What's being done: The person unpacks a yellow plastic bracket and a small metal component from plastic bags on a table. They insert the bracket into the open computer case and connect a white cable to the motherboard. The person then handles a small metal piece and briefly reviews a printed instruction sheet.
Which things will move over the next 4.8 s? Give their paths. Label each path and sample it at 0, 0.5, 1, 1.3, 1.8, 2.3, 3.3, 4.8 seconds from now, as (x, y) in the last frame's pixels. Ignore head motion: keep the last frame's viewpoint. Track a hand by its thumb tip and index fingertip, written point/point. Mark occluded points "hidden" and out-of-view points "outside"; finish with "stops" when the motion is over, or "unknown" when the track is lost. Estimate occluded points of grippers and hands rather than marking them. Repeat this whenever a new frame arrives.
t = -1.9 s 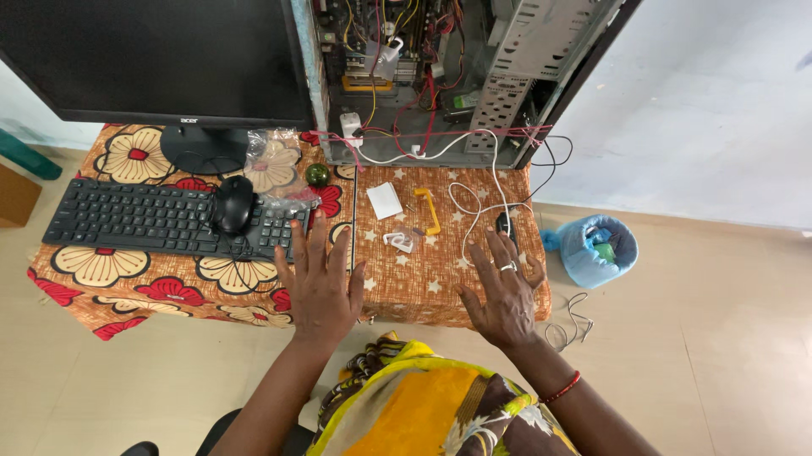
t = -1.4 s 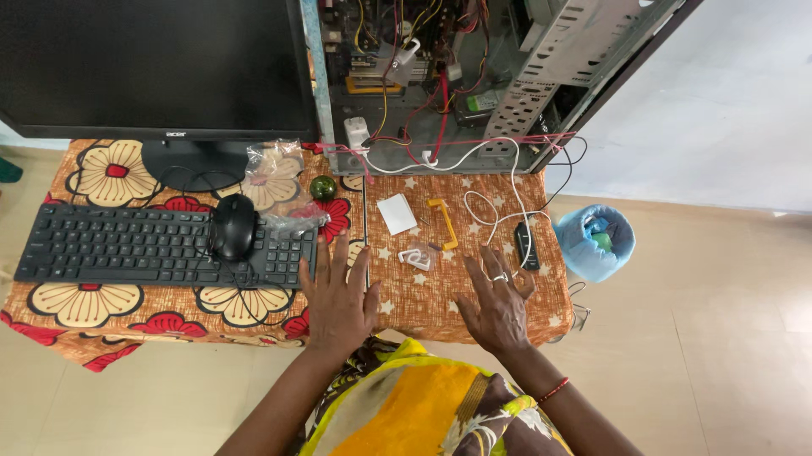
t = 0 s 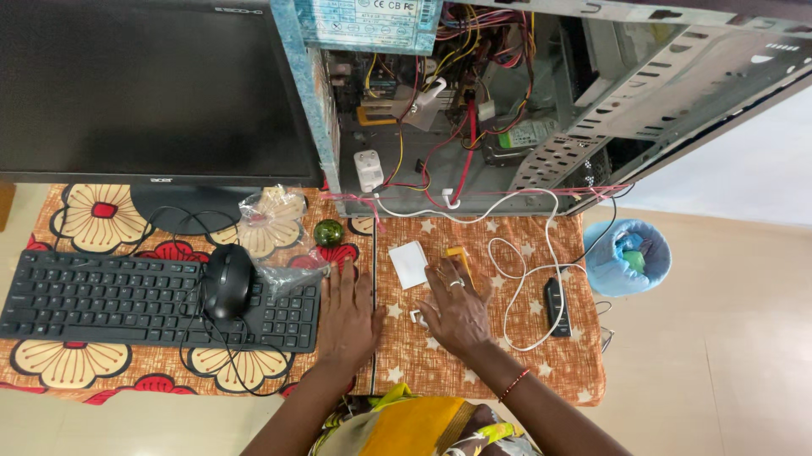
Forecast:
white printed instruction sheet: (409, 265) (408, 264) (417, 275) (439, 292) (457, 341) (454, 348) (480, 351) (479, 293)
left hand: (382, 306)/(364, 273) (382, 299)/(360, 267) (393, 283)/(380, 256) (427, 306)/(421, 289) (457, 354)/(448, 321) (414, 332)/(400, 287) (451, 348)/(418, 306) (359, 302)/(366, 289)
right hand: (421, 302)/(430, 269) (409, 291)/(418, 261) (439, 282)/(435, 277) (467, 289)/(459, 294) (481, 332)/(480, 345) (521, 356)/(519, 377) (532, 316)/(506, 316) (612, 277)/(583, 274)

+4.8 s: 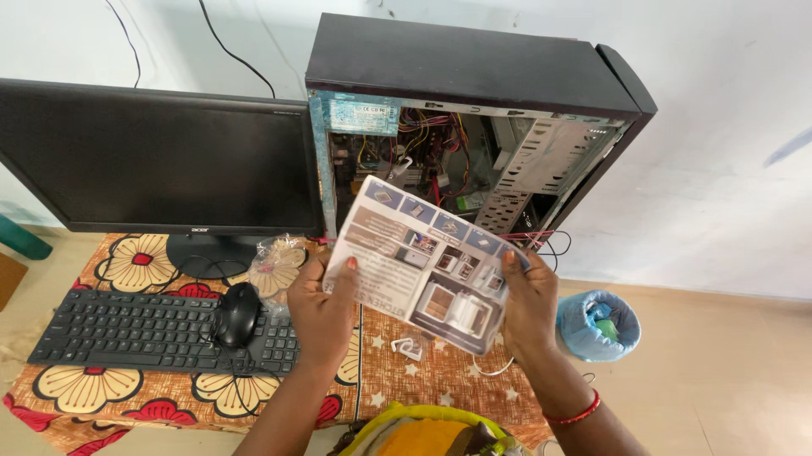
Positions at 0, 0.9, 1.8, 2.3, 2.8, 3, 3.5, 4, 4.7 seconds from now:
white printed instruction sheet: (425, 263) (431, 288) (422, 276) (423, 278) (422, 277) (422, 278) (422, 278) (412, 268) (406, 248)
left hand: (351, 265)/(355, 262) (362, 273)/(369, 282) (338, 261)/(349, 281) (336, 262)/(347, 276) (337, 263)/(348, 279) (338, 264)/(346, 280) (338, 264)/(345, 280) (351, 261)/(355, 278) (389, 278)/(388, 255)
right hand: (508, 257)/(494, 259) (501, 239)/(503, 244) (501, 237)/(497, 244) (504, 240)/(493, 239) (504, 240)/(495, 243) (504, 240)/(495, 244) (504, 240)/(497, 251) (469, 262)/(467, 259) (399, 296)/(400, 260)

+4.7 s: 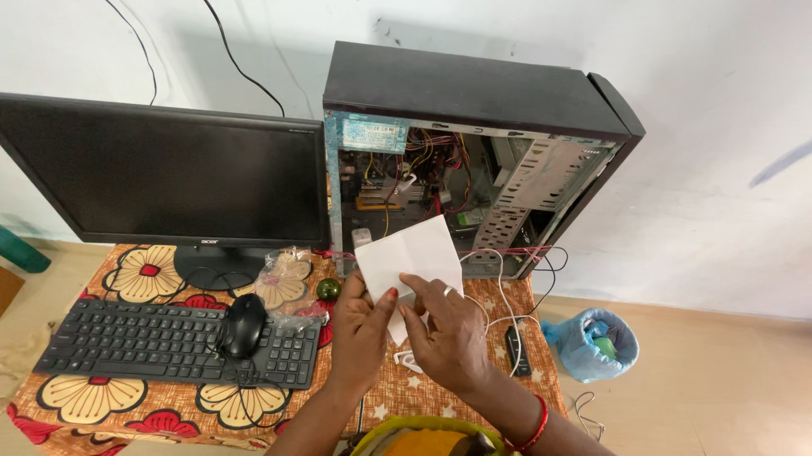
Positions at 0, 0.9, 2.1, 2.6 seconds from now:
white printed instruction sheet: (410, 263) (407, 306) (423, 300) (432, 291)
left hand: (394, 292)/(392, 270) (401, 306)/(387, 304) (412, 298)/(403, 282) (411, 301)/(402, 294)
right hand: (403, 308)/(404, 274) (426, 315)/(427, 305) (435, 305)/(440, 287) (447, 299)/(449, 290)

